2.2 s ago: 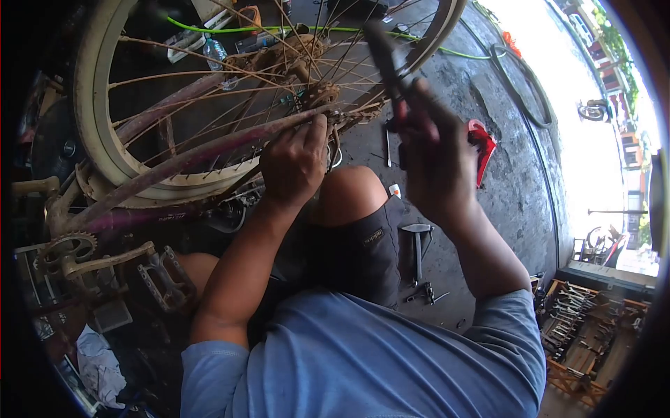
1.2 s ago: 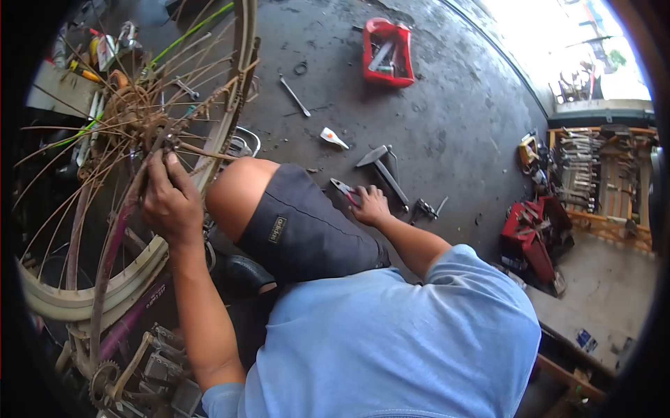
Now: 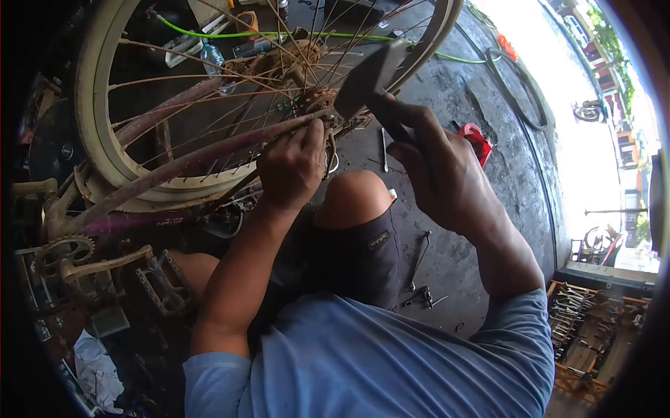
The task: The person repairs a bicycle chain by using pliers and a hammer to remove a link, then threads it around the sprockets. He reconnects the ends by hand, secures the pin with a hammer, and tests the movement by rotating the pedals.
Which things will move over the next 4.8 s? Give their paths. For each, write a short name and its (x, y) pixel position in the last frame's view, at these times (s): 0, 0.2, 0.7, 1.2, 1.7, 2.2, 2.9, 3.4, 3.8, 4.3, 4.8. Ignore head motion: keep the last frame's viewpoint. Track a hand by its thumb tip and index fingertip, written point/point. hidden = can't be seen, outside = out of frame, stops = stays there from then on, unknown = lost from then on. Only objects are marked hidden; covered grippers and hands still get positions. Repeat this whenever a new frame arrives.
black-handled hammer: (375, 89) (358, 96) (390, 62) (397, 72) (358, 96) (363, 88) (442, 141) (386, 256) (409, 238) hidden hidden
rusty bicycle chain: (329, 119) (327, 118) (330, 120) (330, 120) (329, 119) (328, 119) (331, 118) (314, 104) (316, 106) (343, 119) (336, 104)
left hand: (323, 132)/(318, 120) (323, 134)/(317, 121) (322, 130)/(318, 118) (324, 129)/(317, 116) (325, 131)/(319, 118) (322, 129)/(315, 117) (327, 123)/(322, 129) (293, 95)/(312, 118) (295, 95)/(314, 119) (343, 110)/(341, 131) (314, 87)/(326, 117)
right hand: (397, 153)/(387, 100) (392, 146)/(370, 106) (412, 125)/(407, 75) (401, 125)/(398, 81) (383, 144)/(368, 99) (392, 139)/(378, 102) (429, 178)/(451, 146) (382, 273)/(391, 255) (408, 173)/(409, 165) (360, 130)/(361, 118) (347, 115)/(349, 100)

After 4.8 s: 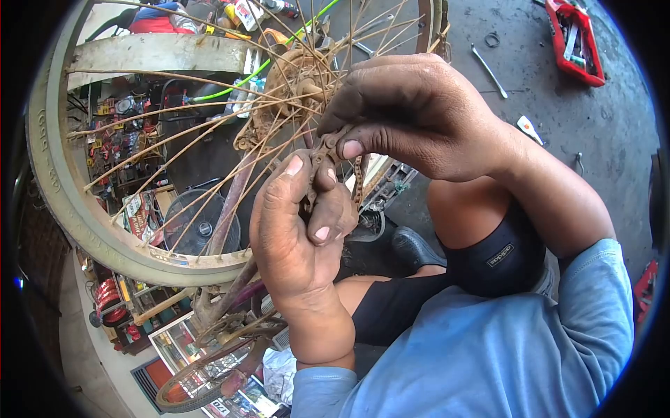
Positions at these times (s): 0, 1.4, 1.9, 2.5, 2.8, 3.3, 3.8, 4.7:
rusty bicycle chain: (322, 152) (342, 159) (354, 157) (372, 173) (374, 171) (373, 166) (391, 184) (395, 185)
left hand: (278, 160)/(325, 176) (339, 178)/(349, 154) (347, 166)/(344, 152) (363, 183)/(355, 165) (365, 180)/(360, 167) (370, 178)/(361, 174) (390, 195)/(373, 187) (397, 209)/(386, 199)
right hand: (347, 154)/(340, 127) (371, 147)/(355, 126) (381, 155)/(372, 134) (399, 185)/(386, 157) (400, 176)/(395, 160) (396, 174)/(384, 151) (413, 184)/(405, 168) (428, 197)/(415, 176)

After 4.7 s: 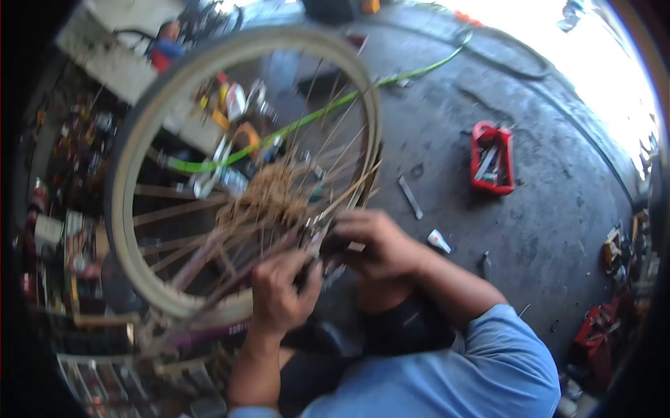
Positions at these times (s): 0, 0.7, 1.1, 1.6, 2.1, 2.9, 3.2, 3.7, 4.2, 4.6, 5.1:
rusty bicycle chain: (317, 254) (317, 266) (317, 262) (316, 261) (318, 267) hidden hidden (429, 304) (425, 279) (410, 267) (401, 270)
left hand: (317, 266)/(312, 262) (318, 272)/(312, 266) (318, 268)/(313, 261) (316, 270)/(312, 263) (312, 276)/(307, 270) outside/(336, 372) outside (530, 318)/(518, 300) (421, 286)/(416, 288) (410, 271)/(406, 271) (401, 275)/(398, 274)
right hand: (333, 262)/(327, 249) (330, 274)/(324, 260) (331, 266)/(324, 258) (330, 267)/(323, 257) (330, 268)/(322, 255) (497, 321)/(509, 213) unknown

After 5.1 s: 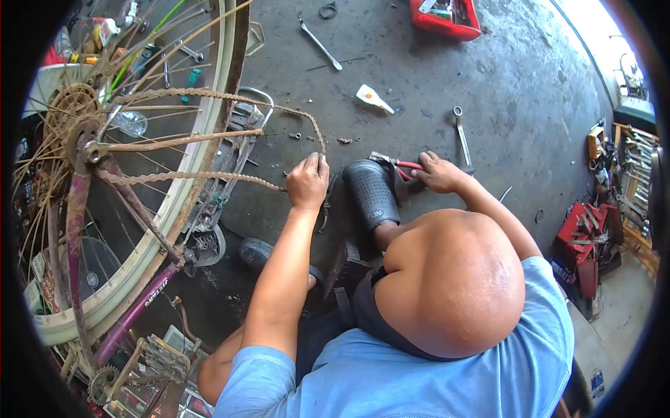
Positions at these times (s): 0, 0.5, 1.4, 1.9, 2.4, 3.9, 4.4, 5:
red-handled pliers: (396, 164) (400, 133) (351, 144) (332, 147) stops
rusty bicycle chain: (321, 149) (321, 142) (326, 136) (299, 105) (234, 133) (317, 125) (319, 93) (320, 137)
left hand: (322, 157)/(318, 156) (321, 148)/(316, 148) (324, 144)/(317, 142) (344, 149)/(336, 148) (124, 176)/(137, 169) (308, 150)/(303, 146) (321, 146)/(316, 145) (319, 146)/(316, 146)
right hand: (413, 174)/(423, 163) (412, 169)/(403, 147) (381, 155)/(362, 138) (317, 125)/(310, 103) (256, 130)/(243, 89) (319, 101)/(313, 93) (327, 99)/(323, 87) (411, 158)/(402, 145)

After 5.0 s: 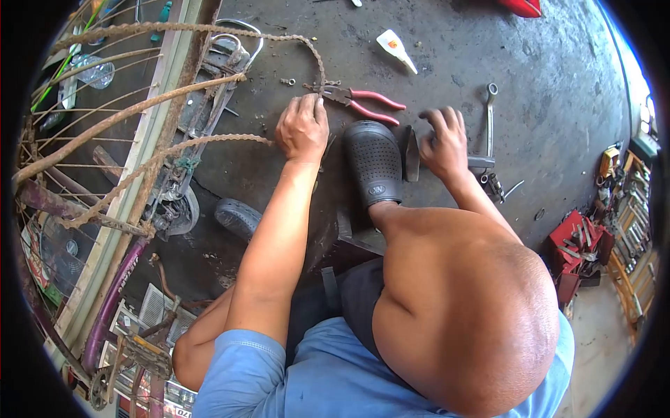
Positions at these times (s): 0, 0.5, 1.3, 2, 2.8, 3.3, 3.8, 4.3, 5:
black-handled hammer: (415, 156) (415, 156) (420, 157) (332, 85) (344, 62) (355, 80) (333, 72) (444, 136) (444, 142)
rusty bicycle chain: (320, 88) (316, 90) (323, 83) (316, 65) (318, 81) (316, 84) (317, 82) (358, 121) (397, 136)
left hand: (319, 99)/(315, 99) (318, 103)/(314, 100) (317, 101)/(313, 98) (315, 100)/(313, 98) (317, 99)/(312, 98) (318, 100)/(313, 99) (316, 98)/(311, 94) (347, 140)/(357, 135) (368, 151)/(398, 145)
right hand: (433, 133)/(426, 115) (338, 88)/(318, 79) (443, 171)/(441, 150) (365, 118)/(333, 89) (361, 106)/(337, 73) (362, 116)/(333, 92) (362, 110)/(331, 83) (460, 165)/(462, 133) (458, 156)/(469, 136)

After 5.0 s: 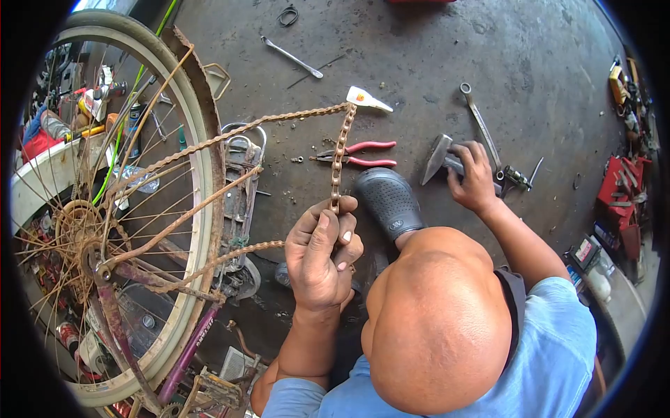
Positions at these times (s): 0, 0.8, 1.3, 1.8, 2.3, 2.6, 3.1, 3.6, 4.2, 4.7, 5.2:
black-handled hammer: (441, 160) hidden hidden hidden hidden hidden hidden hidden (328, 153) (142, 321) (119, 328)
rusty bicycle chain: (336, 193) (368, 214) (362, 221) (176, 331) (111, 340) (111, 334) (119, 324) (117, 328) (114, 332) (113, 322) (113, 325)
left hand: (315, 212)/(343, 198) (366, 233)/(356, 216) (359, 246)/(350, 225) (202, 365)/(188, 320) (123, 348)/(126, 335) (126, 341)/(136, 331) (128, 339)/(135, 326) (128, 339)/(140, 324) (122, 343)/(132, 333) (122, 337)/(131, 322) (122, 338)/(126, 324)
right hand: (453, 169)/(454, 146) (379, 203)/(364, 188) (382, 218)/(362, 197) (174, 296)/(106, 282) (101, 335)/(94, 330) (100, 329)/(92, 327) (363, 89)/(352, 59) (452, 176)/(469, 146) (334, 186)/(326, 162) (166, 325)/(126, 324) (145, 325)/(114, 334)

